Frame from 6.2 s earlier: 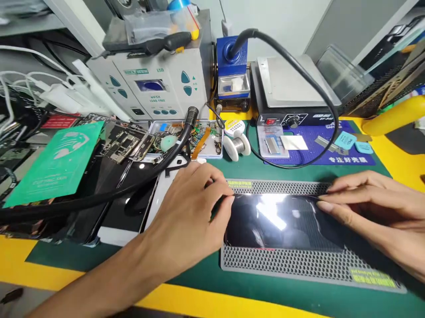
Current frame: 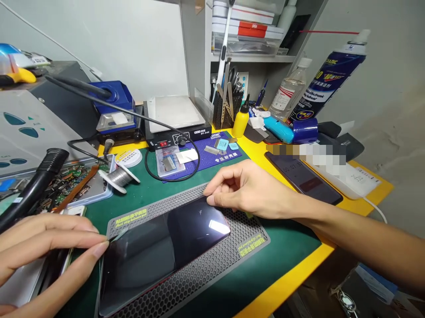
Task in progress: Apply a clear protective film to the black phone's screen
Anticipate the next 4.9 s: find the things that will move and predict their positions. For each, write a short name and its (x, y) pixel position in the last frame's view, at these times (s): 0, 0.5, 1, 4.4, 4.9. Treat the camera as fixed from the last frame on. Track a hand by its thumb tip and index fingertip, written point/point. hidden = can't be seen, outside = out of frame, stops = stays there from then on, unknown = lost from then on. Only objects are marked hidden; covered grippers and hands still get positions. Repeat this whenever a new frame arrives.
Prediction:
clear protective film: (166, 249) (170, 244) (173, 241) hidden (172, 243)
right hand: (211, 203)/(205, 200) (211, 201)/(205, 200) (207, 197)/(209, 199) (219, 191)/(211, 190) (217, 192)/(213, 188)

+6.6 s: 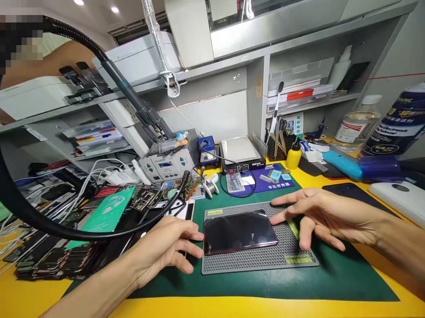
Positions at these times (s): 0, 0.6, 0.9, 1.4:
clear protective film: (239, 231) (231, 232) (233, 229) (244, 217)
black phone with red edges: (239, 231) (231, 232) (233, 229) (245, 217)
left hand: (201, 226)/(196, 227) (210, 221)/(197, 234) (212, 219)/(204, 224) (244, 184)/(244, 177)
right hand: (287, 211)/(272, 202) (280, 211)/(269, 210) (268, 236)/(271, 229) (269, 264)/(282, 257)

